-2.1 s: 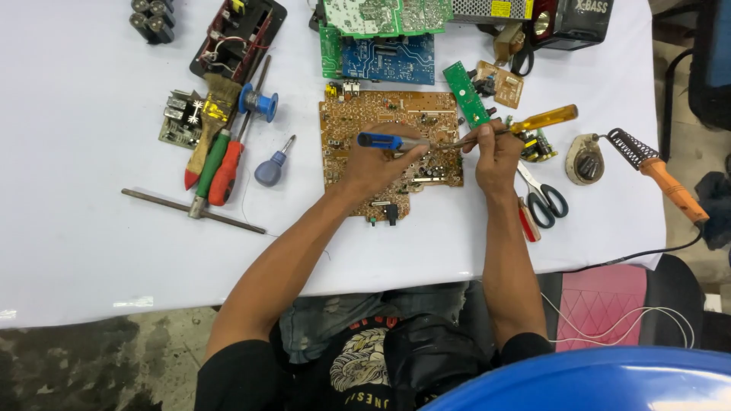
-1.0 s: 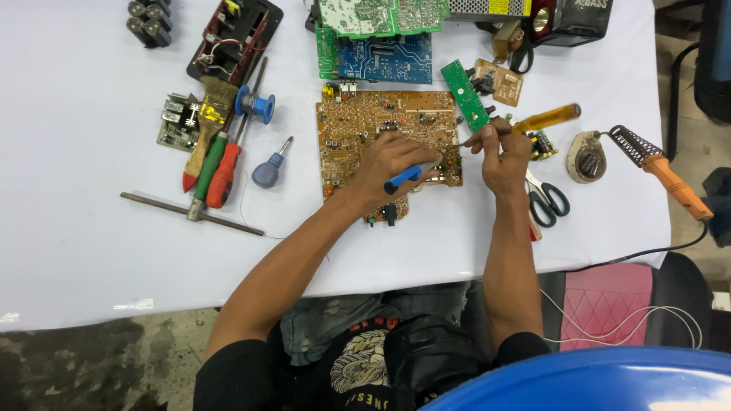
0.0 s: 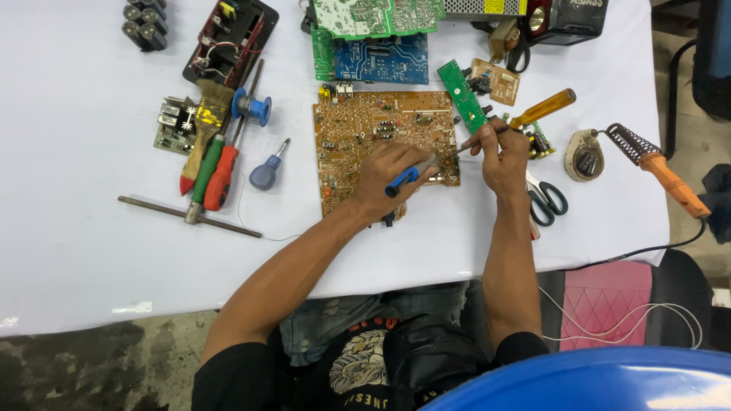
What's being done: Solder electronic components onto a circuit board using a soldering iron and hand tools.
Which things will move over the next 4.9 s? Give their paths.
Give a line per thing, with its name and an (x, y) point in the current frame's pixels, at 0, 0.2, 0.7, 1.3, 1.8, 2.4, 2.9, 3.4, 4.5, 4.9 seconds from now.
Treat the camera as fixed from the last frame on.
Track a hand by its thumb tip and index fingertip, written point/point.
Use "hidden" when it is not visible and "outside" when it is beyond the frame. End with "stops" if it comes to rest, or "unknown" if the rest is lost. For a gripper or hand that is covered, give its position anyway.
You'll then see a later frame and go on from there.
blue and grey desoldering pump: (411, 175) (412, 177) (411, 180) (413, 183) (413, 182) (414, 184) (414, 184) (386, 157) stops
yellow-handled screwdriver: (513, 124) (515, 128) (503, 130) (492, 134) (497, 133) (493, 134) (486, 136) (483, 135) (490, 129) (499, 130)
left hand: (433, 169)/(429, 158) (438, 173)/(433, 162) (435, 169)/(428, 162) (437, 173)/(431, 165) (437, 171)/(430, 163) (437, 172)/(432, 164) (435, 171)/(431, 165) (411, 153)/(405, 145) stops
right hand: (487, 126)/(471, 144) (487, 125)/(470, 143) (472, 128)/(456, 143) (466, 126)/(451, 136) (469, 126)/(455, 138) (465, 126)/(451, 132) (457, 129)/(443, 136) (456, 128)/(441, 135) (466, 122)/(452, 132) (473, 122)/(458, 135)

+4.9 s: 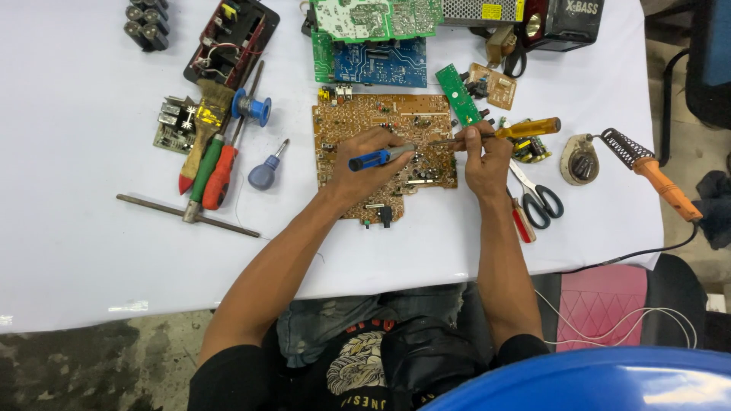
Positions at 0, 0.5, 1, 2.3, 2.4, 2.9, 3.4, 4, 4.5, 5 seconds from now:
blue and grey desoldering pump: (382, 156) (380, 152) (327, 141) (339, 133) (342, 135) (344, 143) (351, 148) (359, 163) (367, 171) (361, 171)
yellow-handled screwdriver: (497, 135) (498, 133) (447, 149) (438, 157) (438, 159) (441, 158) (449, 153) (456, 148) (458, 146) (457, 142)
left hand: (411, 152)/(403, 145) (409, 152)/(401, 144) (363, 146)/(354, 137) (363, 147)/(354, 134) (367, 149)/(356, 133) (367, 158)/(355, 148) (376, 164)/(366, 154) (383, 172)/(371, 167) (390, 183)/(383, 169) (388, 176)/(383, 168)
right hand: (471, 126)/(456, 139) (470, 127)/(455, 141) (420, 142)/(411, 149) (413, 150)/(405, 151) (412, 152)/(402, 156) (418, 149)/(406, 152) (424, 149)/(409, 156) (427, 150)/(415, 162) stops

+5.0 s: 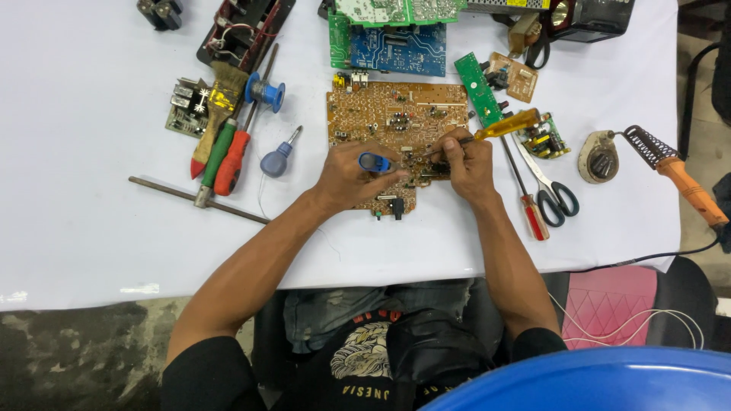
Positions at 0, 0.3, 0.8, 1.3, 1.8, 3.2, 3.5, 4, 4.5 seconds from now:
blue and grey desoldering pump: (379, 163) (380, 169) (379, 162) (363, 151) (349, 131) (346, 102) (351, 105) stops
yellow-handled screwdriver: (477, 136) (483, 131) (495, 126) (491, 135) (472, 131) (449, 108) (447, 110) (439, 112) (439, 110)
left hand: (406, 169)/(401, 161) (405, 168)/(402, 157) (403, 163)/(399, 152) (393, 149)/(389, 131) (377, 125)/(371, 112) (379, 105)/(369, 96) (380, 107)/(370, 96) (383, 107)/(373, 96) (382, 102)/(372, 92)
right hand: (446, 138)/(434, 150) (452, 135)/(440, 147) (464, 125)/(449, 134) (461, 128)/(447, 137) (447, 120)/(434, 121) (421, 99)/(410, 104) (420, 102)/(411, 108) (415, 103)/(409, 104) (414, 105)/(407, 105)

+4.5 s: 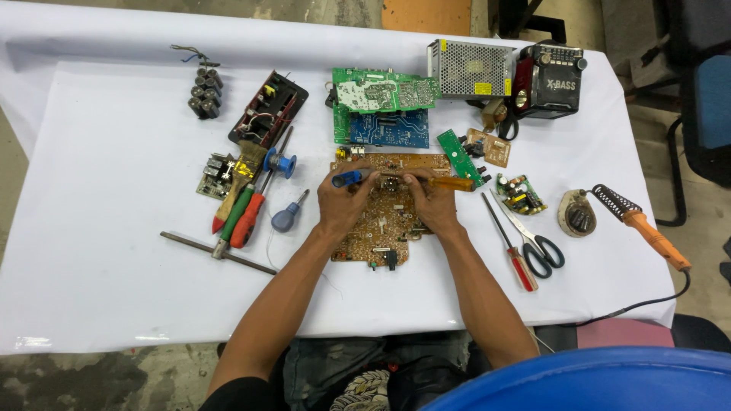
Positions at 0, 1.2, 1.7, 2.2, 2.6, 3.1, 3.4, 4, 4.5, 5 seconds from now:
yellow-handled screwdriver: (427, 178) (423, 186) (422, 189) (426, 187) (423, 189) (418, 191) (421, 193) (428, 188) (431, 189) (433, 186)

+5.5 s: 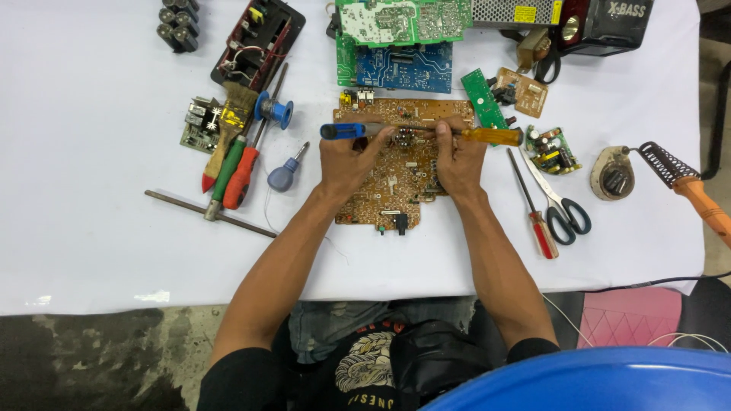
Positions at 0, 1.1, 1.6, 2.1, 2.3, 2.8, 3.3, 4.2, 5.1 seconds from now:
yellow-handled screwdriver: (461, 131) (476, 130) (489, 126) (485, 127) (482, 128) (460, 137) (444, 139) (439, 146) (438, 164)
left hand: (393, 129)/(382, 121) (399, 132)/(390, 122) (397, 133)/(388, 119) (396, 133)/(387, 121) (395, 133)/(386, 121) (389, 126)/(378, 115) (386, 126)/(376, 116) (381, 124)/(368, 123) (391, 134)/(376, 139)
right hand: (442, 120)/(427, 127) (459, 116)/(442, 122) (471, 117)/(451, 128) (468, 116)/(450, 127) (467, 117)/(450, 126) (438, 126)/(428, 131) (423, 129)/(418, 129) (415, 133)/(407, 131) (421, 159)/(414, 161)

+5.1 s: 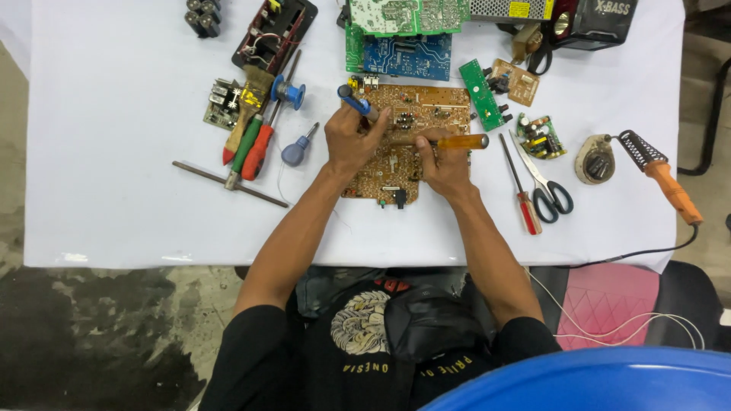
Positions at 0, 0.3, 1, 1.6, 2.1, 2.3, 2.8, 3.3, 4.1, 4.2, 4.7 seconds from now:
blue and grey desoldering pump: (361, 105) (363, 126) (370, 181) (366, 180) (364, 168) (363, 146) (361, 153) (359, 153) stops
yellow-handled screwdriver: (435, 142) (443, 178) (444, 183) (442, 176) (444, 171) (438, 150) (434, 152) (432, 157) (460, 152) (460, 157) (475, 157)
left hand: (390, 111)/(377, 116) (393, 123)/(385, 125) (398, 169)/(392, 161) (394, 164)/(388, 158) (389, 150)/(383, 140) (389, 132)/(381, 125) (388, 134)/(381, 128) (387, 139)/(380, 133) (387, 133)/(378, 130) stops
right hand: (419, 137)/(412, 139) (429, 166)/(420, 162) (431, 169)/(421, 166) (430, 164)/(420, 161) (423, 156)/(418, 151) (419, 140)/(412, 137) (416, 140)/(410, 138) (416, 146)/(409, 143) (451, 139)/(441, 140) (450, 141)/(441, 146) (463, 143)/(450, 145)

